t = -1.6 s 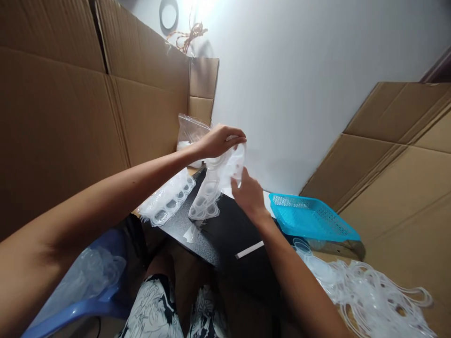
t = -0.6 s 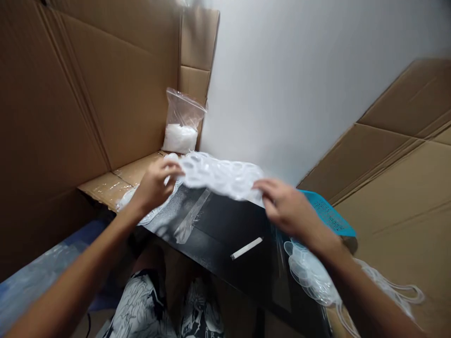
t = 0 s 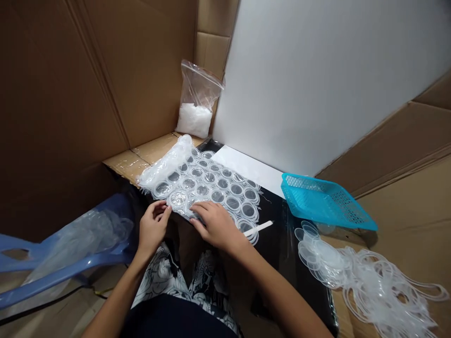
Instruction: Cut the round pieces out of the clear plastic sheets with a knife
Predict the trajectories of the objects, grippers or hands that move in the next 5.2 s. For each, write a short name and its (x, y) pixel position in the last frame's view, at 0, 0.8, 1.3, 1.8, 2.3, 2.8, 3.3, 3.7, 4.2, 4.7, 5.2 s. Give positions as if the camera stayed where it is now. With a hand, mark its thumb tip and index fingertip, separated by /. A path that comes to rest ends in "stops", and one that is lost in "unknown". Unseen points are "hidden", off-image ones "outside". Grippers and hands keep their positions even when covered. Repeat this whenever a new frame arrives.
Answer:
clear plastic sheet with round pieces: (218, 191) (221, 191) (223, 191) (221, 190) (221, 191) (221, 192) (219, 192) (219, 191) (224, 192) (224, 205) (224, 205)
crumpled bundle of plastic sheets: (166, 164) (166, 164) (166, 164) (166, 164) (166, 164) (166, 164) (166, 164) (166, 164) (166, 164) (181, 163) (188, 165)
left hand: (172, 206)/(168, 203) (174, 203)/(172, 202) (177, 202)/(176, 206) (177, 203)/(176, 212) (175, 208)/(176, 211) (174, 206)/(175, 208) (158, 192)/(158, 195) (160, 191)/(159, 193) (163, 192)/(163, 192) (161, 190)/(159, 189) (180, 185)/(167, 166)
right hand: (192, 220)/(189, 211) (175, 204)/(176, 207) (179, 201)/(176, 206) (177, 203)/(177, 207) (178, 207)/(178, 209) (177, 207)/(175, 209) (161, 198)/(159, 195) (160, 191)/(158, 195) (171, 181)/(170, 186) (226, 145)/(225, 148) (226, 138)/(224, 143)

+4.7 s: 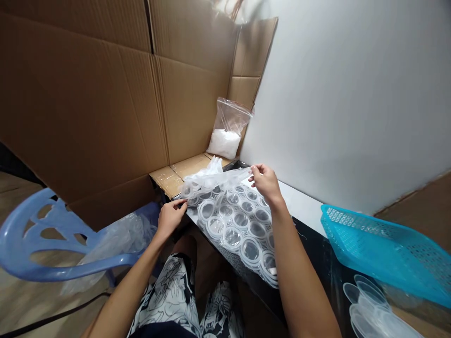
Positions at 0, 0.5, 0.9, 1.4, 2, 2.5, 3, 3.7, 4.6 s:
clear plastic sheet with round pieces: (241, 223) (241, 223) (241, 223) (259, 217) (250, 223) (248, 208) (242, 216) (241, 212) (240, 212)
crumpled bundle of plastic sheets: (208, 180) (214, 182) (207, 177) (199, 175) (196, 168) stops
left hand: (188, 203)/(187, 202) (205, 201)/(195, 181) (195, 162)/(195, 163) (188, 163)/(192, 155) (205, 175)/(204, 167) (199, 202)/(199, 205) (197, 222)/(197, 225) stops
right hand: (251, 167)/(250, 170) (252, 160)/(250, 165) (253, 167)/(251, 169) (216, 201)/(221, 190) (224, 199)/(225, 201) (205, 229)/(207, 209) (200, 230)/(200, 217) (200, 223)/(197, 227) (200, 223)/(197, 227)

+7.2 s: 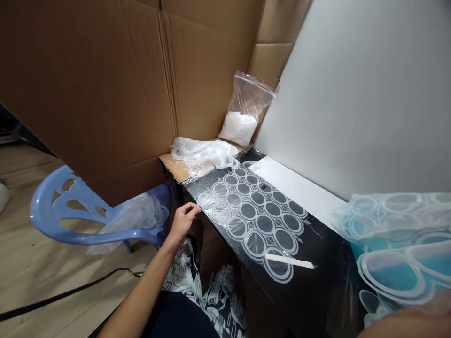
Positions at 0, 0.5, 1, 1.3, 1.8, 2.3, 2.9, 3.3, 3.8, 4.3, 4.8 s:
clear plastic sheet with round pieces: (252, 214) (258, 219) (258, 219) (258, 219) (258, 219) (258, 219) (249, 216) (251, 210) (257, 200) (258, 198) (264, 194)
thin translucent plastic sheet: hidden hidden (346, 175) (274, 118) (217, 156) (214, 156) (209, 155) stops
white craft knife: (290, 261) (290, 261) (290, 261) (290, 261) (290, 261) (290, 261) (290, 261) (283, 265) (326, 270) (326, 216) (304, 221)
left hand: (200, 209)/(200, 212) (208, 208)/(201, 196) (268, 198)/(269, 177) (224, 114)/(226, 105) (203, 166)/(206, 157) (205, 169)/(206, 159) (229, 214)/(237, 203) (243, 225)/(246, 204) (254, 206)/(252, 188) (251, 199)/(253, 184) (270, 218)/(276, 211)

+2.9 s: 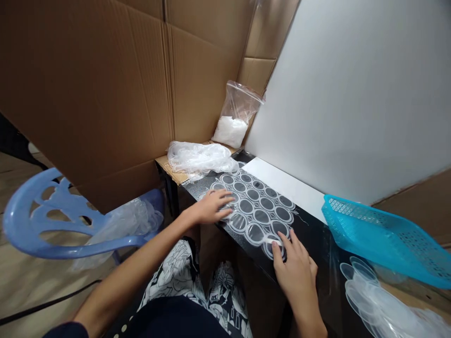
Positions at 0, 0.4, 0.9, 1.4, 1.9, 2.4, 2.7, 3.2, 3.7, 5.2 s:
clear plastic sheet with round pieces: (252, 208) (251, 204) (255, 196) (256, 194) (262, 189) (265, 191) (269, 192) stops
white craft knife: (273, 241) (282, 248) (308, 236) (297, 197) (278, 208) (280, 210) (280, 213) (302, 216) (292, 216) (321, 219)
left hand: (231, 210)/(237, 200) (244, 220)/(244, 201) (251, 202)/(247, 186) (248, 196)/(247, 182) (267, 212)/(270, 205) (271, 226)/(278, 223) (272, 225)/(277, 225) (273, 222)/(275, 225) (269, 227)/(275, 232) (272, 227)/(274, 232)
right hand: (278, 244)/(279, 236) (299, 262)/(297, 263) (318, 257)/(326, 269) (294, 209)/(290, 212) (281, 214)/(280, 212) (271, 212)/(278, 222) (277, 222)/(281, 227) (301, 217)/(305, 224) (280, 224)/(278, 223) (316, 211)/(308, 204)

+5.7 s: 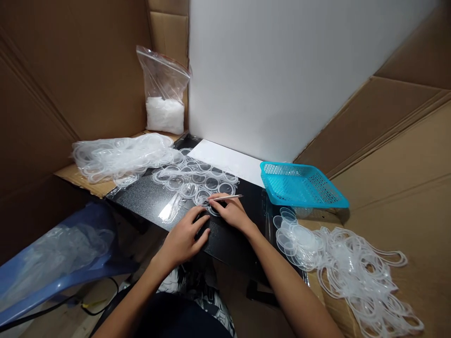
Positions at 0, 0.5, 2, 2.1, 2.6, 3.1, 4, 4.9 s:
white craft knife: (227, 197) (218, 205) (200, 190) (199, 195) (208, 159) (192, 183) (185, 193) (174, 171)
left hand: (207, 230)/(213, 218) (208, 226)/(213, 213) (186, 213)/(191, 201) (187, 214)/(191, 201) (189, 218)/(193, 208) (178, 213)/(181, 201) (179, 213)/(181, 200) (181, 211)/(183, 199)
right hand: (210, 201)/(206, 200) (208, 205)/(203, 204) (189, 196)/(185, 197) (188, 198)/(184, 198) (205, 159)/(198, 152) (179, 190)/(177, 193) (181, 191)/(176, 189) (173, 173)/(170, 177)

